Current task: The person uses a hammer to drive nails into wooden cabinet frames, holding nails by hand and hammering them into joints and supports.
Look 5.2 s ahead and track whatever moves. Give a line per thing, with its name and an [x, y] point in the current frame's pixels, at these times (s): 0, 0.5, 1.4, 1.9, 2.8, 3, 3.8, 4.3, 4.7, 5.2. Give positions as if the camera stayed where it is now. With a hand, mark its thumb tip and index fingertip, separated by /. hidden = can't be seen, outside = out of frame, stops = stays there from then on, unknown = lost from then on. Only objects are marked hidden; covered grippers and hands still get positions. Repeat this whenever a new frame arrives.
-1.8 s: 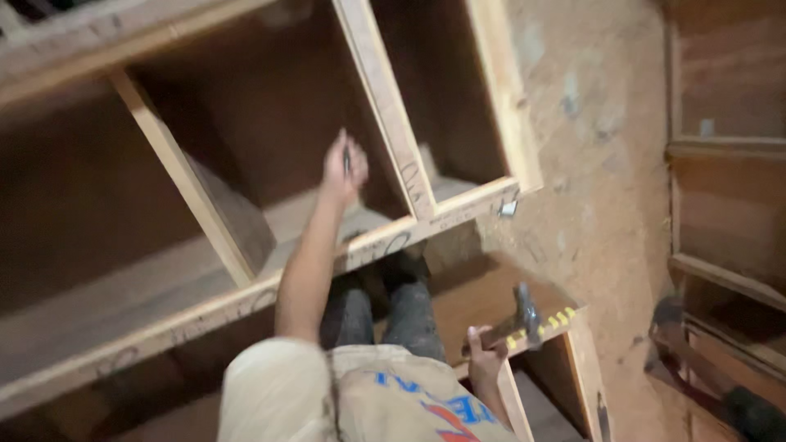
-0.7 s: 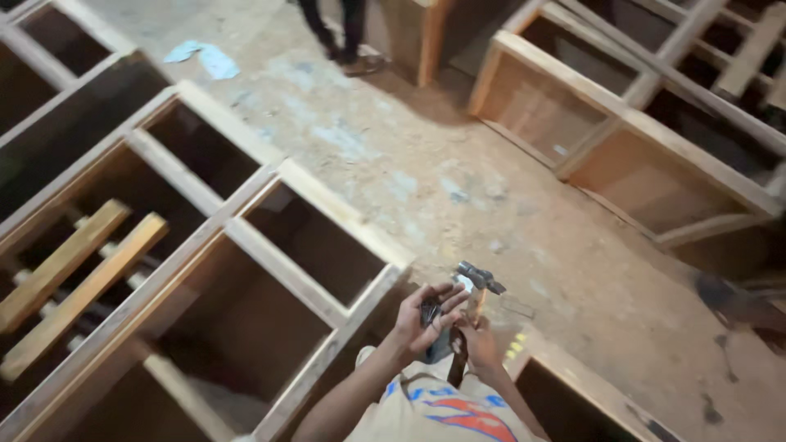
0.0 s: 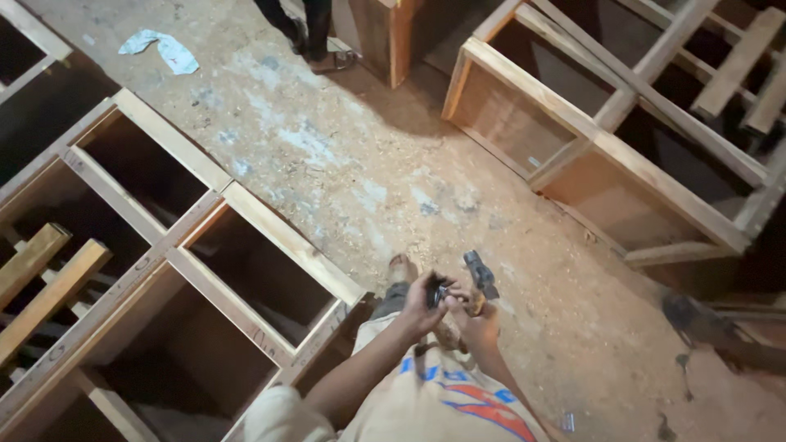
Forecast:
wooden-handled hammer: [478, 295] [422, 172] [277, 54] [192, 27] outside [45, 66] [68, 124] [40, 105] [36, 105] [61, 114]
bunch of small metal nails: [435, 293] [406, 175] [262, 89] [189, 45] hidden hidden hidden hidden [71, 101] [86, 102]
left hand: [429, 269]/[442, 279] [398, 153]/[415, 160] [264, 74]/[277, 71] [197, 34]/[201, 35] [56, 126]/[56, 130] [75, 144]/[69, 147] [74, 149]/[70, 151] [67, 141]/[74, 145] [77, 111]/[70, 108] [94, 113]/[84, 109]
right hand: [452, 299]/[452, 294] [413, 191]/[418, 192] [288, 63]/[295, 65] [206, 35]/[212, 40] [24, 37]/[28, 30] [64, 50]/[69, 44] [76, 100]/[79, 98] [62, 92]/[65, 90] [77, 93]/[63, 92] [87, 90]/[78, 92]

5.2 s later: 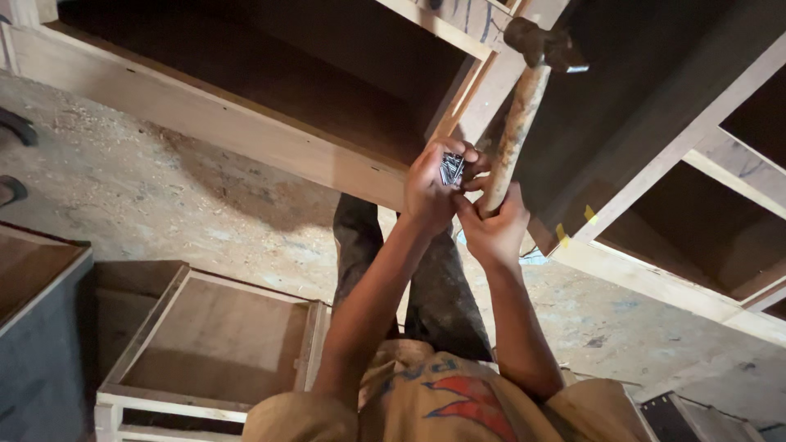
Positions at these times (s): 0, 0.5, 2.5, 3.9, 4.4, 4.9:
wooden-handled hammer: [517, 123] [554, 130] [447, 50] [436, 6] outside outside
left hand: [434, 146]/[457, 151] [425, 146]/[454, 155] outside [360, 61]/[364, 58] outside outside
right hand: [458, 196]/[476, 186] [464, 193]/[486, 183] [437, 121]/[445, 119] [389, 91]/[403, 69] [351, 84]/[362, 77] [314, 62]/[333, 53]

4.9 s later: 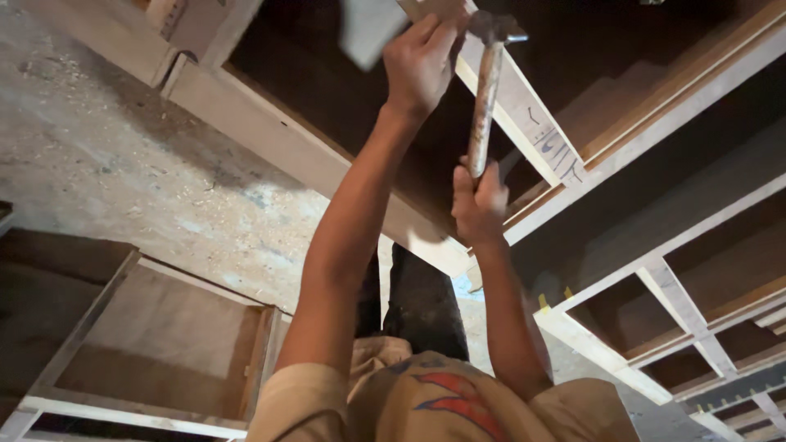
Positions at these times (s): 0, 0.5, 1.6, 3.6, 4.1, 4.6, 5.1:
wooden-handled hammer: [484, 104] [519, 121] [516, 110] outside [516, 16] [435, 99] [371, 11]
left hand: [462, 30]/[462, 22] [465, 43]/[459, 33] [403, 136]/[429, 133] outside unknown
right hand: [460, 171]/[469, 163] [474, 183]/[475, 178] [440, 185]/[460, 169] [400, 64]/[414, 58] [450, 105]/[445, 93] [430, 157]/[442, 136] [413, 70]/[427, 28]

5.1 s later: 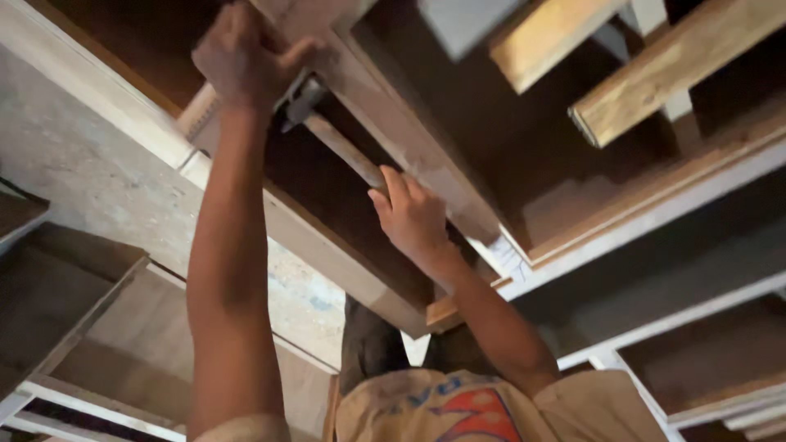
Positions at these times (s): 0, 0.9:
wooden-handled hammer: [341, 147] [356, 171]
right hand: [370, 191]/[384, 164] [382, 222]/[390, 193]

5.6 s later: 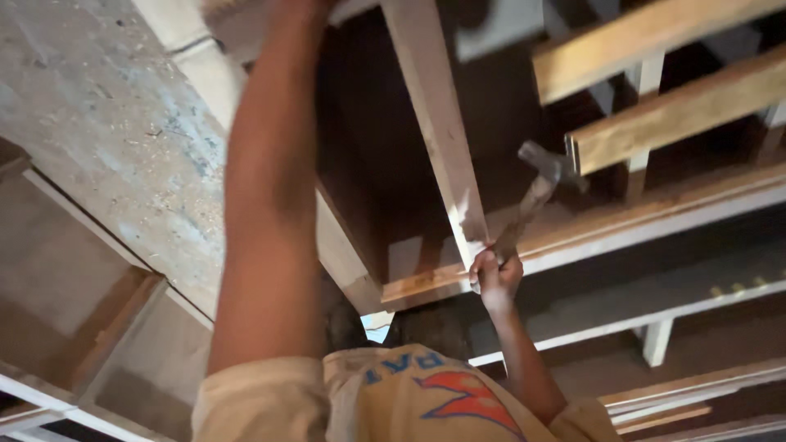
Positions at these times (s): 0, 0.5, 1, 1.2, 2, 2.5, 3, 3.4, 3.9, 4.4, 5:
wooden-handled hammer: [524, 212] [515, 261] [501, 286] [508, 286] [538, 282] [513, 216] [489, 169] [490, 168] [515, 151] [562, 195] [547, 289]
right hand: [491, 251]/[486, 249] [498, 292]/[493, 287] [501, 311]/[490, 309] [505, 310]/[493, 310] [520, 316]/[517, 304] [502, 261]/[501, 244] [493, 223]/[505, 217] [498, 218]/[511, 213] [515, 209]/[517, 198] [527, 253]/[518, 244] [509, 307]/[509, 308]

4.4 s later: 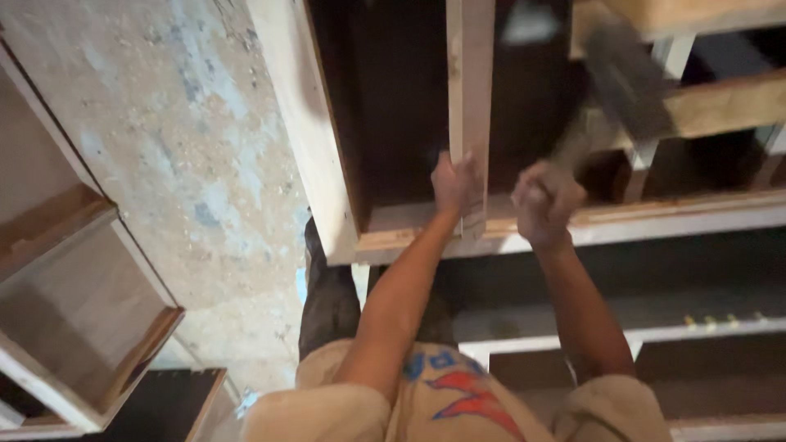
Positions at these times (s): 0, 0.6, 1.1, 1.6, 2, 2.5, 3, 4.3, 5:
wooden-handled hammer: [583, 135] [539, 259] [467, 310] [494, 279] [468, 291] [444, 276] [442, 295] [487, 393] [438, 298]
left hand: [471, 155]/[465, 161] [436, 156]/[468, 163] [434, 166]/[454, 172] [453, 165]/[455, 165] [470, 171]/[462, 173] [479, 169]/[459, 156] [475, 164]/[455, 162] [479, 173]/[457, 168] [477, 176]/[451, 166]
right hand: [534, 194]/[523, 193] [495, 273]/[494, 275] [446, 321]/[444, 318] [490, 292]/[476, 275] [455, 314]/[464, 298] [442, 302]/[459, 285] [429, 323]/[433, 316] [455, 336]/[457, 324] [409, 323]/[401, 330]

